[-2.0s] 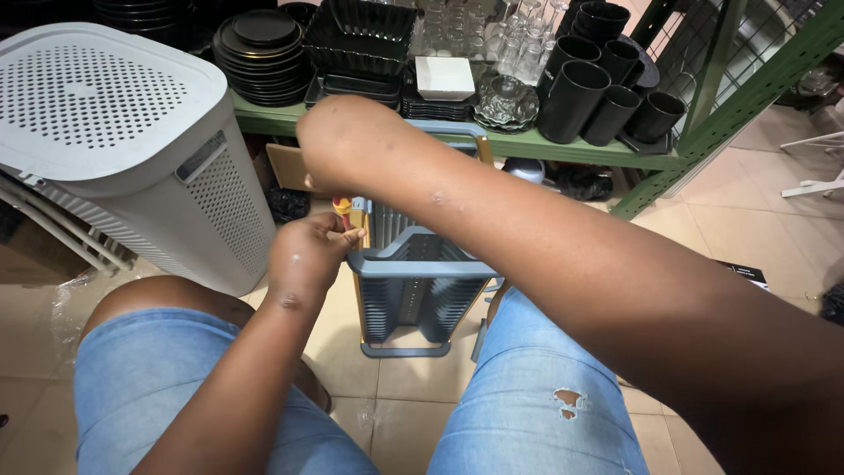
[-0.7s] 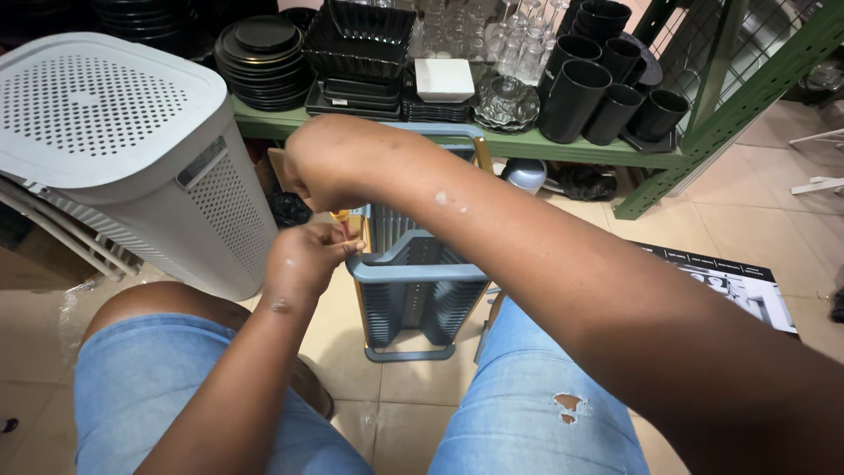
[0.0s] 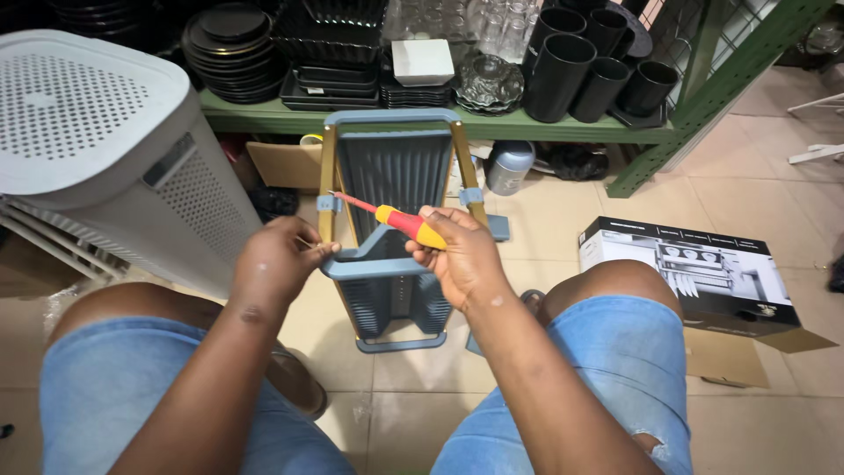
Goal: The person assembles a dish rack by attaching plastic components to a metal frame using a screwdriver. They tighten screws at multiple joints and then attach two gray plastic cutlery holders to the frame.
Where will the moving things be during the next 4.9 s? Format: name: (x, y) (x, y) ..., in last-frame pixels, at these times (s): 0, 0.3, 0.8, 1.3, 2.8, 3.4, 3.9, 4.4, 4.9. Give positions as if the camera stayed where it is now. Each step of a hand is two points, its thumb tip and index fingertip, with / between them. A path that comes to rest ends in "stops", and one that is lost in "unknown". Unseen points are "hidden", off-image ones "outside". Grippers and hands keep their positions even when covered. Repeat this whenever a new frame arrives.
blue-gray and gold dish rack: (401, 235) (403, 232) (408, 227) (408, 225) (414, 222) (436, 211) (447, 202) (426, 204) (431, 202)
red and yellow screwdriver: (389, 216) (391, 197) (381, 197) (385, 201) (362, 223) (395, 192) (414, 178) (399, 174) (391, 178)
left hand: (334, 250)/(312, 245) (326, 249)/(316, 247) (332, 234)/(319, 247) (341, 240)/(318, 247) (338, 256)/(345, 251) (366, 236)/(374, 230) (390, 216)/(393, 202) (358, 227)/(362, 219) (353, 235)/(359, 226)
right hand: (427, 212)/(423, 214) (416, 221)/(405, 199) (368, 213)/(366, 205) (377, 220)/(360, 208) (361, 280)/(354, 251) (395, 249)/(391, 225) (406, 238)/(399, 200) (404, 221)/(398, 209) (397, 229)/(391, 217)

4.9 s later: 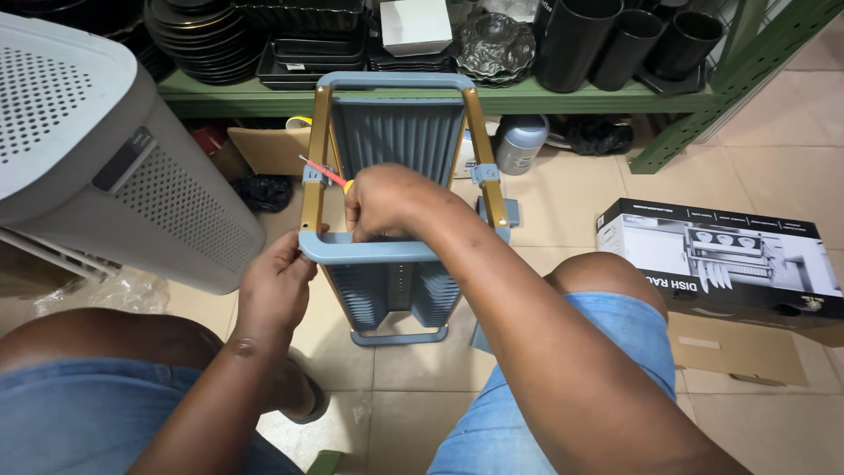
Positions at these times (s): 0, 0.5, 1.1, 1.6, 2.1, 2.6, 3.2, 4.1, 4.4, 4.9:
blue-gray and gold dish rack: (401, 208) (398, 211) (416, 210) (423, 206) (435, 209) (431, 208) (435, 205) (388, 227) (387, 254) (392, 259)
red and yellow screwdriver: (350, 186) (350, 192) (362, 193) (368, 192) (363, 197) (356, 201) (368, 190) (322, 184) (305, 199) (341, 177)
left hand: (314, 252)/(322, 239) (310, 244)/(325, 229) (312, 226)/(336, 230) (323, 233)/(343, 226) (340, 244)/(359, 238) (340, 248)/(354, 241) (347, 241)/(359, 231) (272, 232)/(264, 231) (261, 226)/(241, 219) (262, 236)/(244, 226)
right hand: (360, 246)/(353, 231) (349, 234)/(359, 231) (343, 265)/(378, 244) (353, 263)/(391, 244) (359, 277)/(390, 243) (357, 276)/(383, 246) (354, 254)/(384, 228) (328, 253)/(329, 233) (305, 245)/(309, 244) (343, 200)/(342, 118)

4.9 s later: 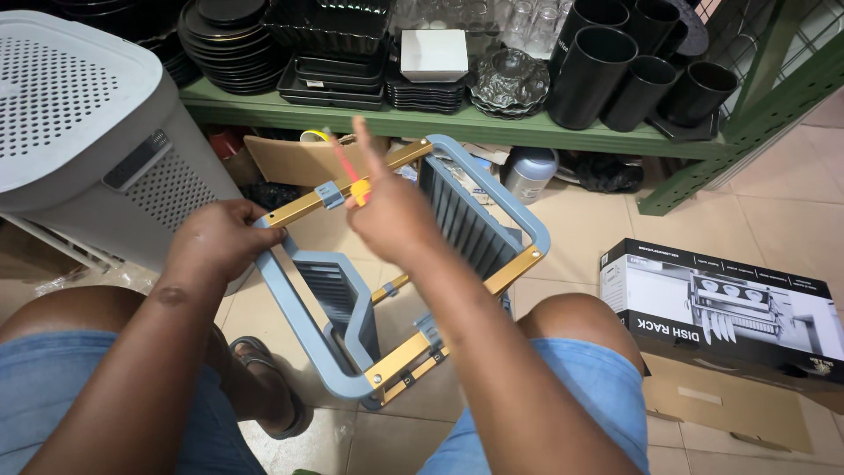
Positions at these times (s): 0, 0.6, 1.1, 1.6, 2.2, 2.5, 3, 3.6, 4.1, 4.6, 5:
blue-gray and gold dish rack: (400, 272) (415, 281) (420, 285) (421, 288) (429, 297) (447, 296) (460, 294) (456, 297) (453, 290) (449, 286) (447, 283)
red and yellow screwdriver: (359, 189) (329, 233) (328, 243) (328, 242) (363, 238) (391, 239) (364, 221) (365, 219) (397, 232) (386, 232) (392, 237)
left hand: (279, 236)/(264, 225) (291, 240)/(292, 228) (304, 241)/(307, 228) (305, 238)/(312, 236) (306, 237)/(331, 222) (327, 225)/(351, 217) (351, 224)/(369, 218) (342, 228)/(369, 217) (338, 213)/(359, 209) (338, 218)/(356, 213) (348, 227)/(356, 219)
right hand: (358, 211)/(366, 133) (305, 267)/(331, 257) (328, 284)/(352, 268) (330, 282)/(354, 268) (346, 284)/(351, 260) (356, 253)/(363, 252) (320, 261)/(384, 186) (329, 247)/(373, 217) (373, 259)/(392, 242) (364, 250)/(387, 236) (370, 261)/(381, 250)

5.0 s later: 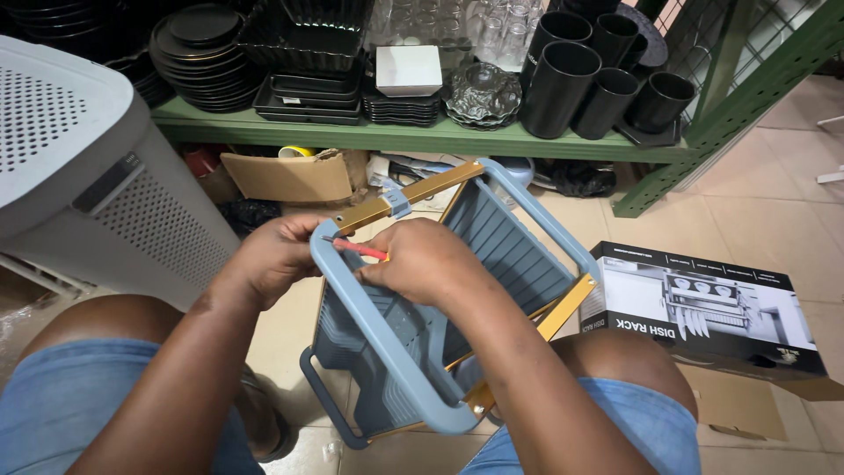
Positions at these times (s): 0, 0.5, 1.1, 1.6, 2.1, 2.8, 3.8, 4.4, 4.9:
blue-gray and gold dish rack: (439, 298) (433, 302) (424, 303) (426, 311) (424, 308) (423, 288) (416, 300) stops
red and yellow screwdriver: (384, 256) (366, 264) (353, 269) (323, 270) (326, 269) (301, 348) (333, 258) (331, 208) (316, 217)
left hand: (337, 247)/(344, 238) (321, 246)/(332, 240) (301, 257)/(315, 246) (292, 264)/(307, 259) (301, 267)/(306, 292) (311, 247)/(335, 250) (294, 265)/(307, 269) (284, 270)/(297, 261) (288, 268)/(299, 261)
right hand: (363, 281)/(373, 269) (353, 281)/(353, 270) (336, 286)/(355, 280) (319, 288)/(331, 285) (322, 285)/(338, 282) (278, 338)/(286, 321) (291, 274)/(293, 262) (294, 223)/(305, 220) (286, 227)/(300, 226)

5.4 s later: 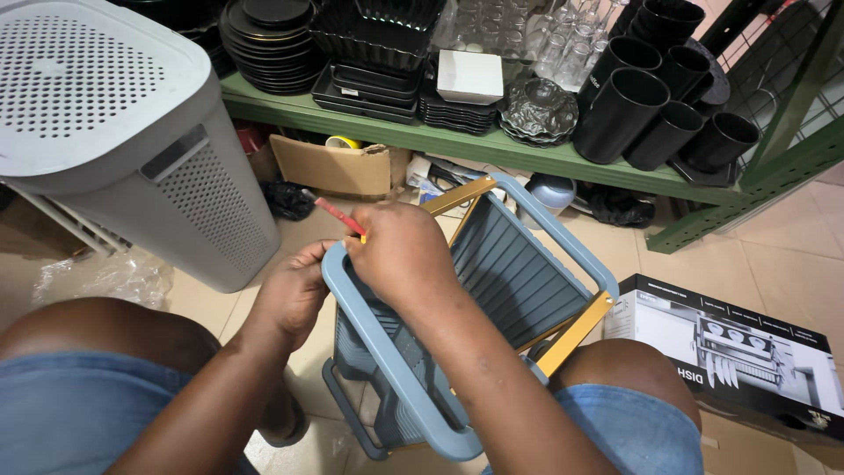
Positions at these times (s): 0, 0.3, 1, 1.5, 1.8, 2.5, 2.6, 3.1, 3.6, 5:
blue-gray and gold dish rack: (459, 314) (451, 317) (437, 314) (438, 313) (456, 317) (471, 321) (473, 322) (483, 343) (479, 352) (361, 331)
red and yellow screwdriver: (361, 235) (339, 237) (319, 235) (328, 220) (354, 214) (422, 193) (426, 192) (434, 208) (425, 211) (364, 326)
left hand: (341, 258)/(352, 252) (328, 263)/(343, 256) (315, 262)/(333, 261) (317, 259)/(331, 254) (336, 251)/(349, 245) (378, 231)/(398, 225) (382, 233)/(396, 226) (383, 255)/(383, 258) (382, 252)/(403, 254) (319, 321)/(319, 276)
right hand: (345, 244)/(362, 233) (330, 246)/(342, 237) (320, 256)/(327, 248) (324, 254)/(329, 247) (337, 247)/(345, 238) (395, 225)/(397, 215) (397, 225)/(401, 215) (404, 245)/(414, 232) (395, 253)/(406, 241) (333, 348)/(346, 329)

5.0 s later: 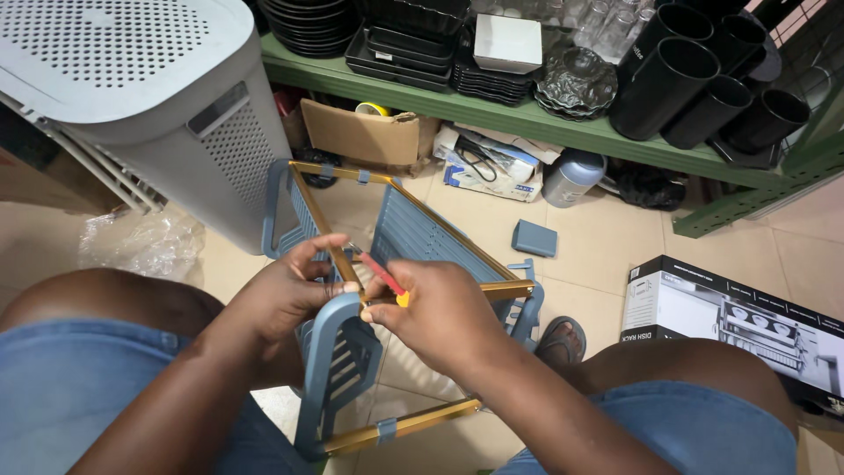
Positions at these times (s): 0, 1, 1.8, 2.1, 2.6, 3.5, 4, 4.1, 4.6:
blue-gray and gold dish rack: (393, 301) (395, 306) (391, 310) (396, 311) (392, 315) (401, 314) (408, 312) (408, 309) (413, 300)
red and yellow screwdriver: (401, 297) (385, 282) (379, 297) (405, 276) (396, 278) (417, 288) (420, 298) (421, 299) (432, 300)
left hand: (349, 289)/(346, 243) (332, 273)/(338, 245) (334, 256)/(332, 236) (336, 260)/(344, 237) (343, 274)/(353, 251) (359, 285)/(370, 261) (365, 274)/(362, 266) (366, 277)/(359, 268) (377, 284)/(380, 267)
right hand: (369, 317)/(382, 299) (354, 310)/(367, 301) (351, 290)/(370, 282) (358, 288)/(379, 276) (362, 316)/(374, 294) (379, 318)/(390, 303) (384, 324)/(398, 310) (381, 328)/(399, 308) (393, 324)/(401, 295)

